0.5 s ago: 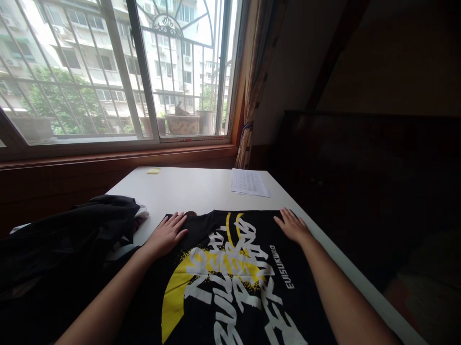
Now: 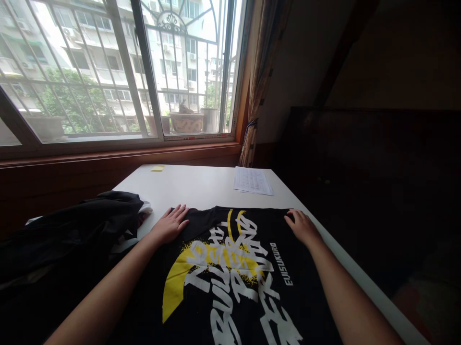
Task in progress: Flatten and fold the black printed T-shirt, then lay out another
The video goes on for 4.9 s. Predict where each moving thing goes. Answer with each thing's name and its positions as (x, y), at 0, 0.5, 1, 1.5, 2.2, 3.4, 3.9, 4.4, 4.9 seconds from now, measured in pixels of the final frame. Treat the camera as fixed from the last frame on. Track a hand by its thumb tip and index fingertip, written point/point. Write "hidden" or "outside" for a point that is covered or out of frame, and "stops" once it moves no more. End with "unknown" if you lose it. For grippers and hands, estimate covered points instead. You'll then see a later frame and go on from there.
black printed T-shirt: (236, 273) (239, 276) (235, 276) (235, 273) (242, 287) (242, 293) (240, 300) (240, 297) (238, 295)
left hand: (187, 222)/(188, 209) (203, 277)/(209, 250) (172, 277)/(173, 249) unknown
right hand: (286, 217)/(288, 212) (287, 218)/(287, 211) (296, 226)/(298, 217) (318, 246)/(317, 235) (383, 328)/(379, 316) (388, 336)/(378, 310) (230, 319)/(230, 275) (303, 339)/(294, 296) outside/(360, 317)

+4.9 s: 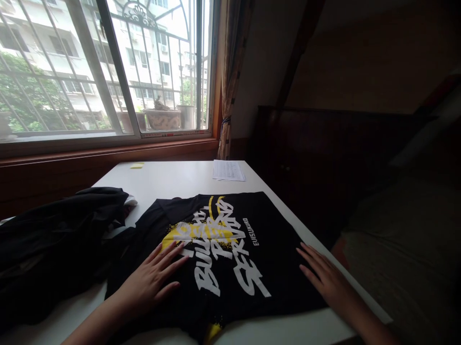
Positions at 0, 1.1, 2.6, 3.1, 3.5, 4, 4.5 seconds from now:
left hand: (177, 284)/(189, 258) (176, 281)/(188, 258) (108, 339)/(135, 323) unknown
right hand: (302, 269)/(297, 250) (328, 277)/(326, 271) (341, 307)/(332, 301) unknown

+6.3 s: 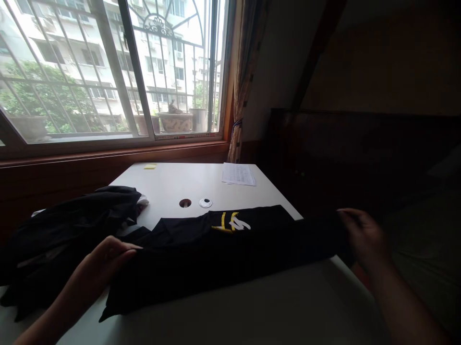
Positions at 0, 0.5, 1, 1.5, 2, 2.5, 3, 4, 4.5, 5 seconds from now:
black printed T-shirt: (227, 257) (221, 243) (218, 243) (217, 243) (216, 242) (217, 242) (219, 237) (220, 238) (221, 242) (213, 274)
left hand: (134, 253)/(130, 254) (162, 220)/(157, 224) (159, 227)/(160, 227) (158, 224)/(158, 218) (152, 226)/(154, 224) (158, 219)/(154, 219) (163, 214)/(161, 213) (173, 223)/(176, 217) (170, 232)/(174, 223) (148, 270)/(154, 251)
right hand: (339, 212)/(339, 211) (281, 209)/(281, 209) (205, 219)/(204, 216) (196, 223)/(200, 222) (203, 224)/(207, 222) (203, 221)/(205, 218) (199, 213)/(201, 207) (214, 216)/(218, 212) (254, 218)/(254, 215) (258, 239)/(255, 229)

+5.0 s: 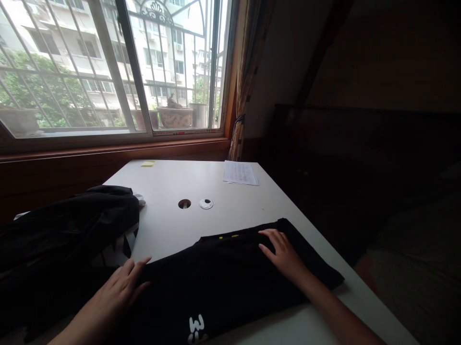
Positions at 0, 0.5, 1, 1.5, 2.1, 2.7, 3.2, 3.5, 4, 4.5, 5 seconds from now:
left hand: (143, 280)/(150, 258) (163, 265)/(174, 251) (217, 248)/(216, 243) (213, 247)/(209, 249) (210, 240)/(210, 241) (210, 243)/(213, 240) (211, 242)/(213, 240) (210, 242)/(213, 239) (209, 240)/(212, 239) (220, 261)/(232, 252) (196, 259)/(206, 240)
right hand: (262, 245)/(259, 234) (290, 228)/(285, 224) (290, 228)/(292, 229) (295, 226)/(297, 220) (289, 226)/(288, 218) (295, 234)/(298, 220) (288, 228)/(291, 229) (292, 219)/(294, 222) (292, 222)/(289, 215) (258, 246)/(252, 227) (275, 234)/(274, 221)

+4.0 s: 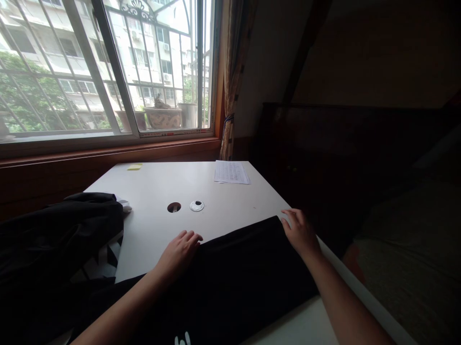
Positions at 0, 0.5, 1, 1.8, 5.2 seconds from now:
black printed T-shirt: (202, 294) (203, 295) (207, 297) (209, 299) (243, 272)
left hand: (199, 245)/(203, 243) (210, 266)/(223, 255) (185, 266)/(196, 245) (107, 299)/(111, 291) (129, 287)/(144, 268)
right hand: (283, 219)/(280, 212) (249, 246)/(243, 227) (267, 232)/(265, 219) (279, 231)/(278, 218) (329, 245)/(331, 246)

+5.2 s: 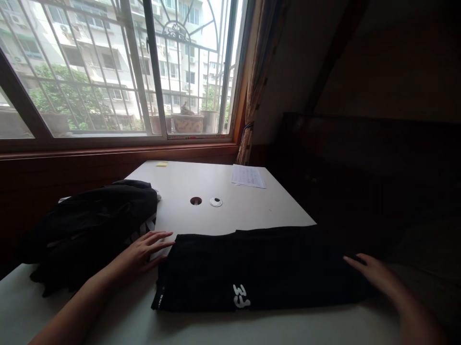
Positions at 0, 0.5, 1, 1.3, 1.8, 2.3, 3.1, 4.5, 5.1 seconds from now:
black printed T-shirt: (256, 270) (246, 268) (218, 272) (221, 270) (221, 269) (221, 269) (218, 268) (217, 274) (212, 274)
left hand: (164, 256)/(176, 243) (161, 249)/(171, 243) (157, 249)/(168, 243) (164, 252)/(174, 246) (181, 254)/(182, 254) (195, 247)/(190, 252) (187, 239)/(182, 248) (188, 234)/(185, 235) (185, 228)/(183, 226)
right hand: (348, 252)/(350, 255) (281, 216)/(278, 208) (212, 234)/(210, 235) (228, 260)/(227, 257) (211, 299)/(209, 283) (212, 299)/(209, 282) (205, 304)/(208, 302) (183, 343)/(191, 317) (191, 303)/(192, 306)

